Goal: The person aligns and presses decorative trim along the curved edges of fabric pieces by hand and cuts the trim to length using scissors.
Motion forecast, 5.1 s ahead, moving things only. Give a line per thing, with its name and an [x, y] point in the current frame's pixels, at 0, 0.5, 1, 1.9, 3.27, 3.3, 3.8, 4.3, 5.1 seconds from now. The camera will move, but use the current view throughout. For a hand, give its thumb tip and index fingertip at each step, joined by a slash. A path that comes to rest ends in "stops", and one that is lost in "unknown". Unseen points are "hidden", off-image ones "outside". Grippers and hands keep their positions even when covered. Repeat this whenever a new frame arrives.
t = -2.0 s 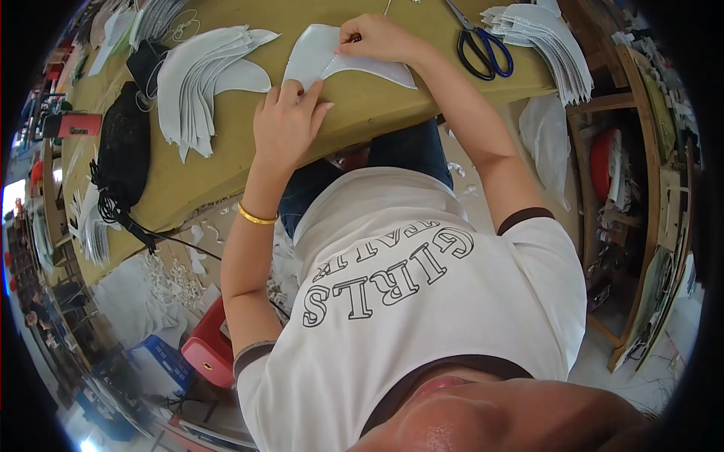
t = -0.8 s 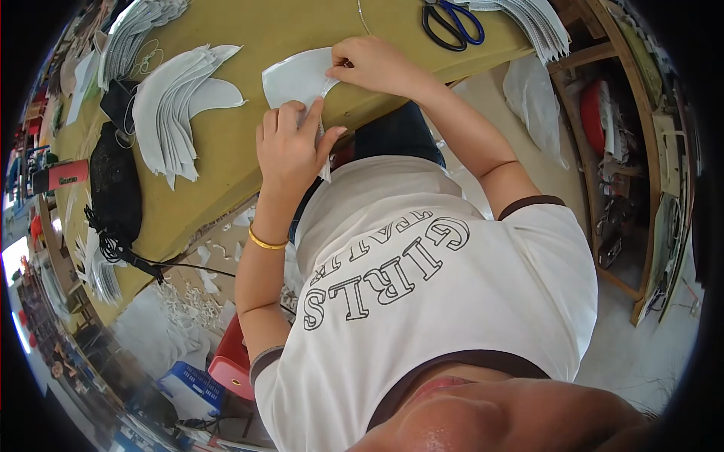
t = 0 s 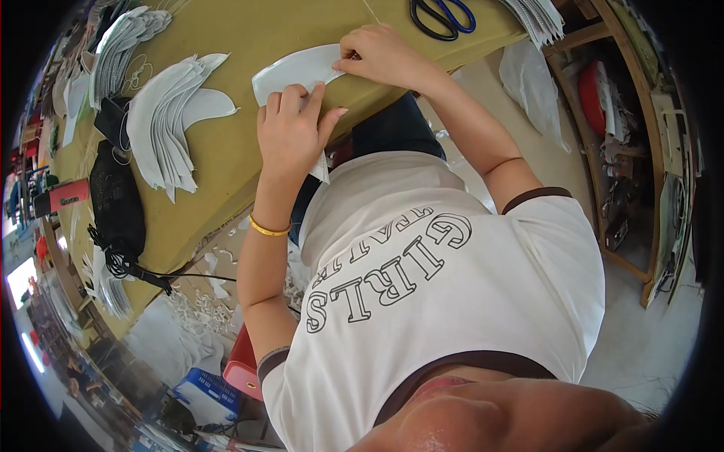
blue-handled scissors: [439, 11] [439, 11] [439, 11] [439, 11] [464, 41] [467, 53] [442, 103] [439, 99] [448, 9]
curved white fabric piece: [292, 73] [294, 67] [294, 65] [300, 60] [276, 81] [274, 81] [275, 80] [275, 80] [300, 93]
silver beaded trim strand: [371, 14] [391, 13] [389, 18] [401, 18] [407, 32] [407, 32] [408, 32] [408, 31] outside
left hand: [342, 112]/[320, 89] [346, 105]/[327, 82] [346, 95]/[334, 75] [350, 90]/[351, 69] [382, 52]/[368, 52] [381, 51]/[368, 50] [380, 50]/[369, 50] [381, 48]/[371, 51] [280, 83]/[268, 69]
right hand: [336, 67]/[350, 62] [348, 59]/[368, 53] [350, 62]/[370, 60] [391, 51]/[399, 50] [461, 58]/[465, 48] [461, 69]/[466, 56] [433, 127]/[459, 98] [438, 122]/[452, 96] [345, 52]/[344, 27]

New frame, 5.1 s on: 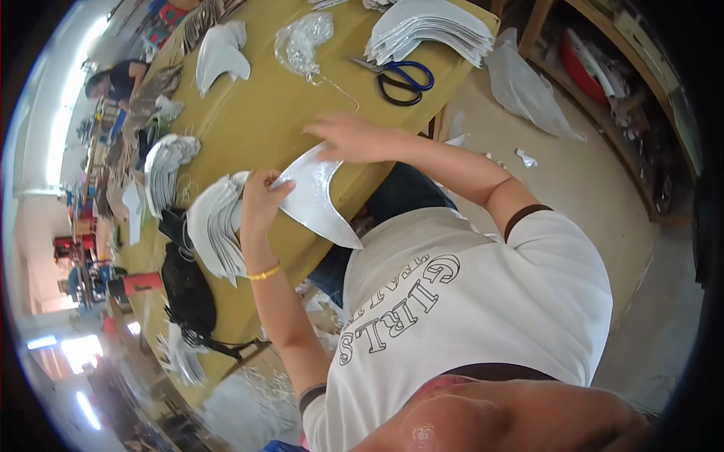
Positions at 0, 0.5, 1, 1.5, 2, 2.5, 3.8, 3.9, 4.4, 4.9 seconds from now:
curved white fabric piece: [311, 190] [407, 8] [408, 16] stops
curved white fabric piece: hidden hidden hidden hidden hidden hidden [199, 219] [199, 221] [189, 223] [285, 170]
silver beaded trim strand: [339, 90] [339, 90] [339, 90] [339, 90] [339, 90] [339, 90] [339, 90] [339, 90] [339, 90] [309, 77]
left hand: [290, 188]/[280, 179] [314, 223]/[298, 202] [318, 229]/[303, 204] [316, 227]/[299, 201] [313, 227]/[296, 201] [316, 230]/[298, 205] [206, 242]/[198, 256] [207, 243]/[200, 260] [204, 248]/[188, 260] [279, 210]/[255, 202]
right hand: [323, 153]/[316, 135] outside [354, 154]/[348, 144] [467, 196]/[465, 178] [502, 217]/[501, 210] [500, 221]/[501, 218] [304, 136]/[305, 135] [306, 135]/[307, 135] [305, 130]/[307, 128] [312, 80]/[305, 74]

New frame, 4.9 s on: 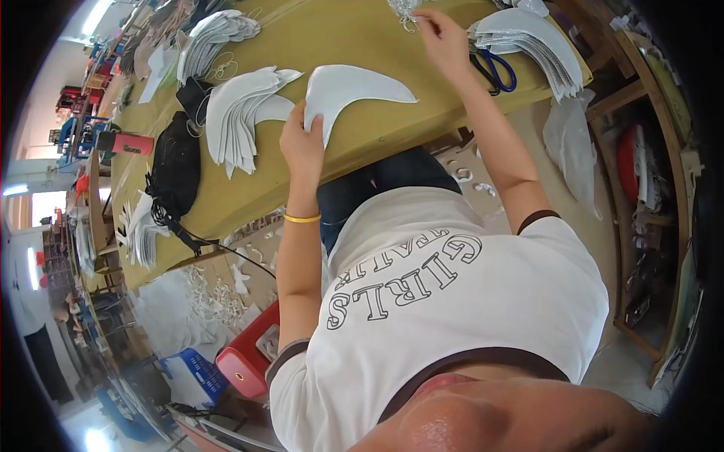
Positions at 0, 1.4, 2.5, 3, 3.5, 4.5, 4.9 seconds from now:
curved white fabric piece: [339, 87] [334, 93] [336, 89] [323, 93] [323, 93] [333, 93] [327, 97]
silver beaded trim strand: [412, 19] [403, 44] outside [406, 41] [378, 60] [375, 72] [383, 51]
left hand: [316, 120]/[298, 101] [308, 179]/[302, 164] [324, 157]/[305, 123] [340, 115]/[340, 103] [320, 132]/[324, 132] [324, 167]/[319, 159] [328, 163]/[323, 159]
right hand: [418, 22]/[414, 14] [355, 84]/[343, 81] outside [353, 102]/[330, 91] [330, 128]/[319, 124] [330, 151]/[328, 150] [345, 113]/[352, 103]

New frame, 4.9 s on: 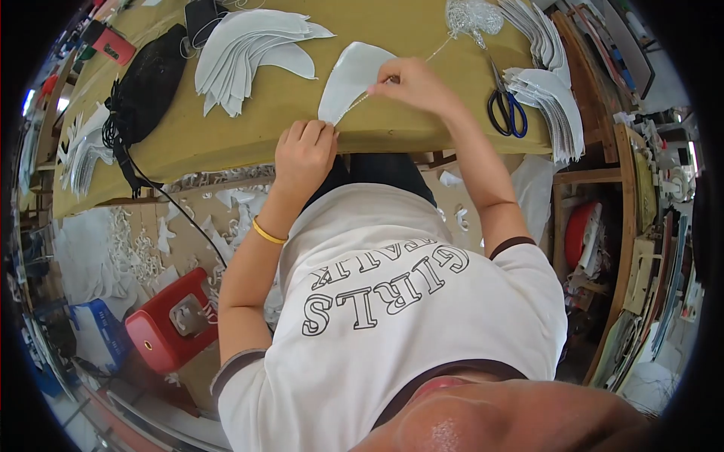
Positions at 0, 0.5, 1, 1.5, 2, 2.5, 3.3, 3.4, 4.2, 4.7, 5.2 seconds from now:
curved white fabric piece: [356, 68] [356, 68] [355, 67] [354, 68] [356, 64] [366, 71] [365, 87] [364, 85] [370, 84] [368, 83] [373, 79]
silver beaded trim strand: [434, 52] [437, 49] [440, 49] [440, 50] [440, 48] [455, 48] [450, 57] [450, 57] [460, 59] [459, 64] [422, 94]
left hand: [332, 134]/[331, 128] [338, 132]/[337, 119] [346, 128]/[346, 112] [360, 125]/[354, 104] [370, 115]/[361, 94] [371, 143]/[368, 102] [391, 138]/[382, 110] [392, 138]/[382, 110] [394, 124]/[386, 107] [394, 127]/[390, 103] [399, 120]/[395, 101]
right hand: [371, 92]/[379, 85] [371, 81]/[379, 81] [365, 80]/[376, 79] [364, 81]/[375, 79] [367, 81]/[378, 80] [397, 84]/[407, 79] [394, 91]/[402, 89] [395, 92]/[403, 91] [409, 92]/[419, 92] [411, 94]/[420, 95] [427, 90]/[441, 94]

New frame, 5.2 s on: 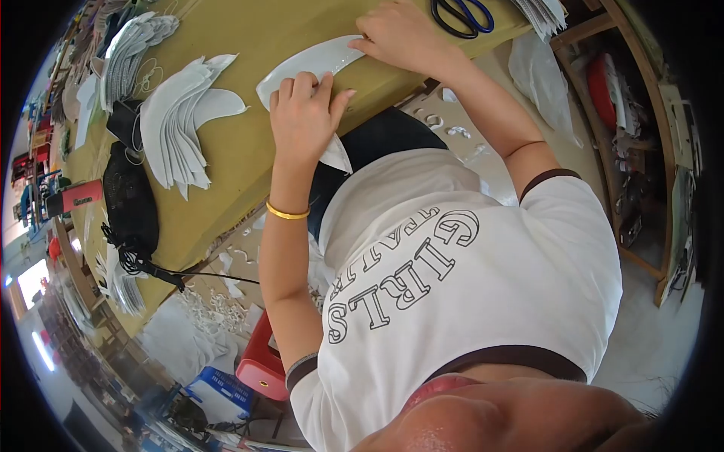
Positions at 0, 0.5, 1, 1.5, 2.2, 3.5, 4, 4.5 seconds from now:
blue-handled scissors: [457, 11] [457, 11] [457, 11] [457, 11] [457, 11] [437, 83] [448, 73] [450, 7]
curved white fabric piece: [299, 68] [297, 67] [299, 61] [297, 64] [289, 75] [283, 86] [314, 89] [298, 87]
silver beaded trim strand: [353, 51] outside outside outside outside [411, 10] [407, 2] outside
left hand: [346, 95]/[330, 79] [349, 98]/[333, 74] [358, 90]/[341, 67] [364, 80]/[353, 59] [380, 76]/[373, 51] [375, 39]/[365, 40] [350, 18]/[347, 22] [277, 91]/[254, 83]
right hand: [354, 46]/[372, 38] [358, 44]/[372, 40] [360, 47]/[374, 44] [374, 35]/[393, 35] [377, 37]/[390, 32] [437, 106]/[463, 83] [459, 87]/[466, 69] [401, 25]/[401, 2]

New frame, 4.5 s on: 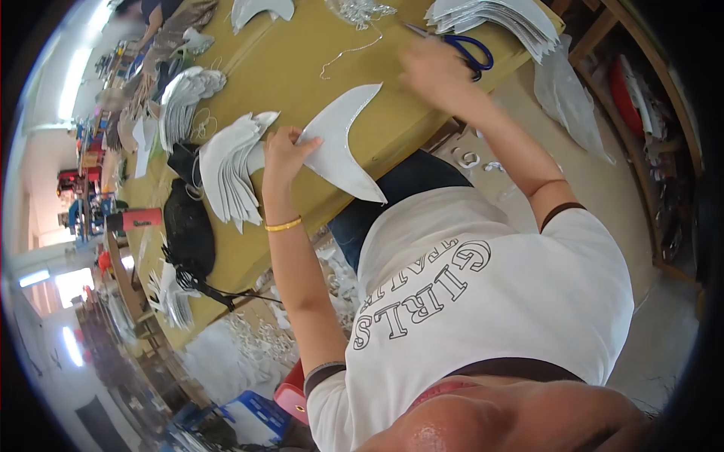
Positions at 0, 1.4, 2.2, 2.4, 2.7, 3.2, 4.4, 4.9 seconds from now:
curved white fabric piece: hidden [211, 162] [313, 123] [316, 119] [323, 111] [312, 116] [313, 126] [299, 134]
silver beaded trim strand: [353, 47] [353, 47] [341, 28] [357, 54] [357, 53] [343, 55] [344, 64] [298, 116]
left hand: [315, 144]/[296, 137] [218, 187]/[204, 193] [311, 158]/[282, 149] [318, 158]/[290, 144] [327, 131]/[321, 114] [329, 134]/[323, 116] [335, 253]/[332, 240] [317, 174]/[313, 166]
right hand: [409, 78]/[405, 57] [333, 77]/[325, 76] [354, 40]/[347, 31] [342, 93]/[332, 94] [343, 103]/[338, 99] [343, 103]/[337, 97] [338, 96]/[329, 86] [325, 163]/[307, 161]

